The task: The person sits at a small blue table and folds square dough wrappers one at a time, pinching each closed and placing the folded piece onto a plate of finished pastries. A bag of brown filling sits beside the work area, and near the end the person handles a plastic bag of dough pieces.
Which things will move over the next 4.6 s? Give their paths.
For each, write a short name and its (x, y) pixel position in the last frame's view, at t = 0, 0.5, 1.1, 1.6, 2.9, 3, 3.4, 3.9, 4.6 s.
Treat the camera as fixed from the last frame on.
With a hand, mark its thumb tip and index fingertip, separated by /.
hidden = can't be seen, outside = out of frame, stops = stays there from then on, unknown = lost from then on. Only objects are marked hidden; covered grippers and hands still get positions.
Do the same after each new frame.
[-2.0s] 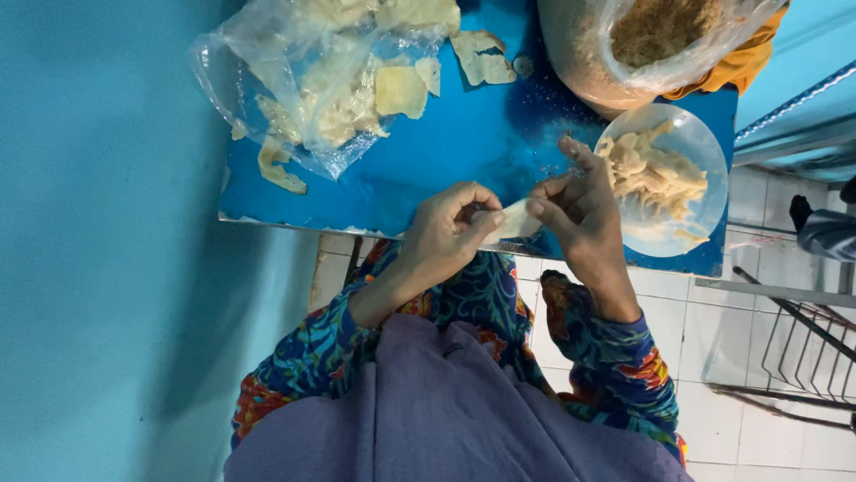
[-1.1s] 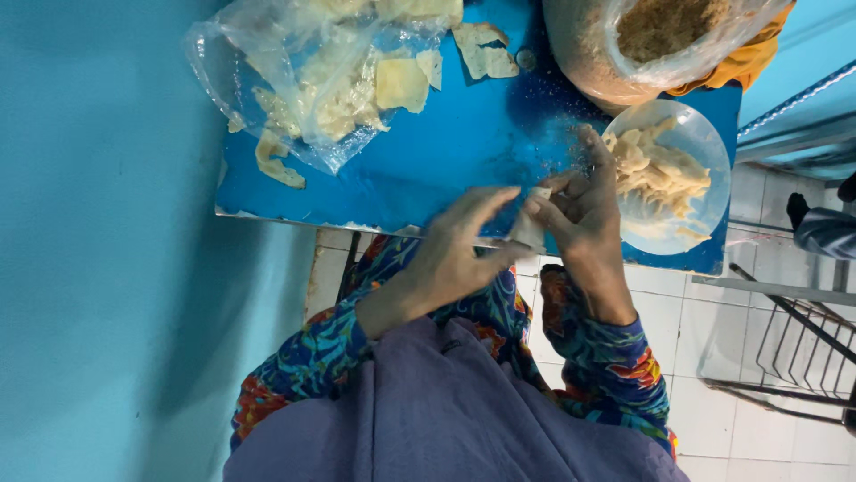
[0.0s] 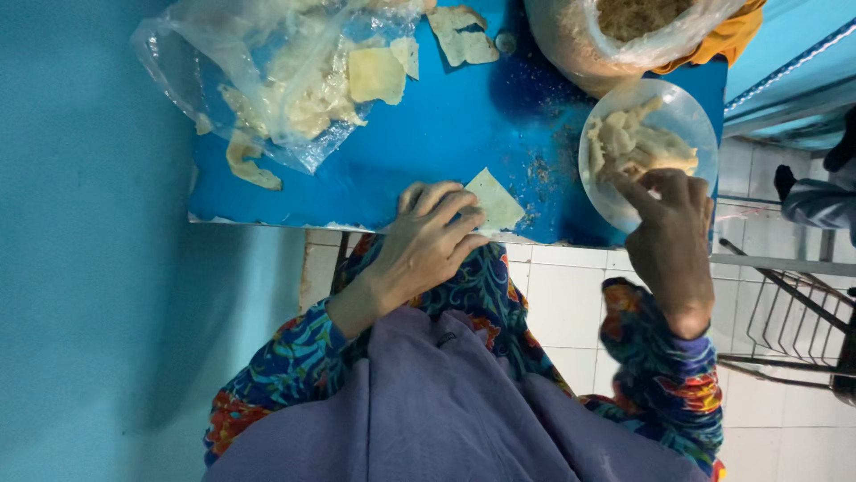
left hand: (485, 240)/(482, 218) (482, 244)/(480, 220) (488, 245)/(486, 219) (489, 245)/(488, 218) (471, 226)/(475, 207) (460, 202)/(462, 188) (473, 207)/(459, 196) (475, 207)/(460, 206) (463, 227)/(485, 206)
right hand: (653, 221)/(616, 181) (613, 214)/(573, 187) (539, 199)/(517, 173) (519, 209)/(486, 179) unknown

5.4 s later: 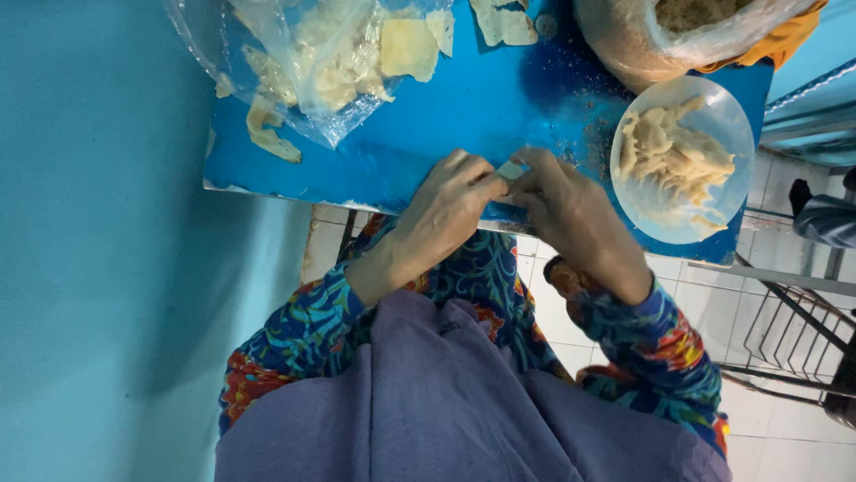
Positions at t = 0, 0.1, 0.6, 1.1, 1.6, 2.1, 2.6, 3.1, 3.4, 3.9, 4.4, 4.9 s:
square dough wrapper: (511, 178) (506, 177) (509, 178) (509, 173) (511, 172) (507, 157) hidden hidden hidden hidden hidden hidden
clear plastic bag of dough pieces: (308, 51) (308, 51) (308, 51) (308, 51) (308, 51) (308, 51) (308, 51) (357, 29) outside outside outside outside
left hand: (483, 195)/(501, 190) (490, 195)/(502, 183) (491, 202)/(497, 193) (492, 192)/(497, 176) (486, 190)/(487, 183) (491, 157)/(475, 93) (475, 145)/(474, 99) (441, 96)/(439, 71) (379, 47)/outside outside outside outside
right hand: (518, 198)/(519, 157) (518, 193)/(514, 142) (522, 200)/(519, 160) (530, 203)/(522, 156) (531, 194)/(528, 158) (539, 168)/(540, 101) outside (432, 103)/outside outside (479, 36)/outside (473, 8)/outside outside

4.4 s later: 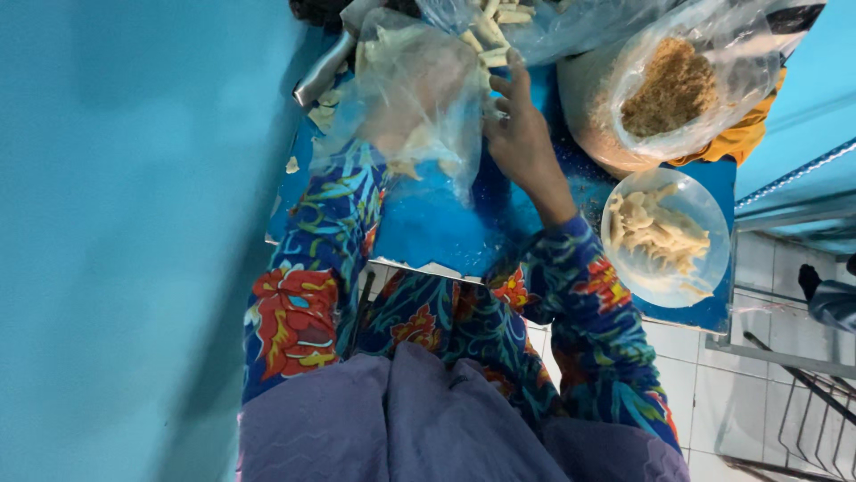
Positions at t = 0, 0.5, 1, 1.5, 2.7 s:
clear plastic bag of dough pieces: (412, 104) (408, 93) (390, 80) (366, 68) (399, 113)
left hand: (462, 30)/(465, 8) (463, 21)/outside (457, 11)/outside (415, 29)/outside (440, 165)/(438, 125)
right hand: (486, 111)/(515, 41) (460, 54)/outside (443, 6)/outside outside unknown

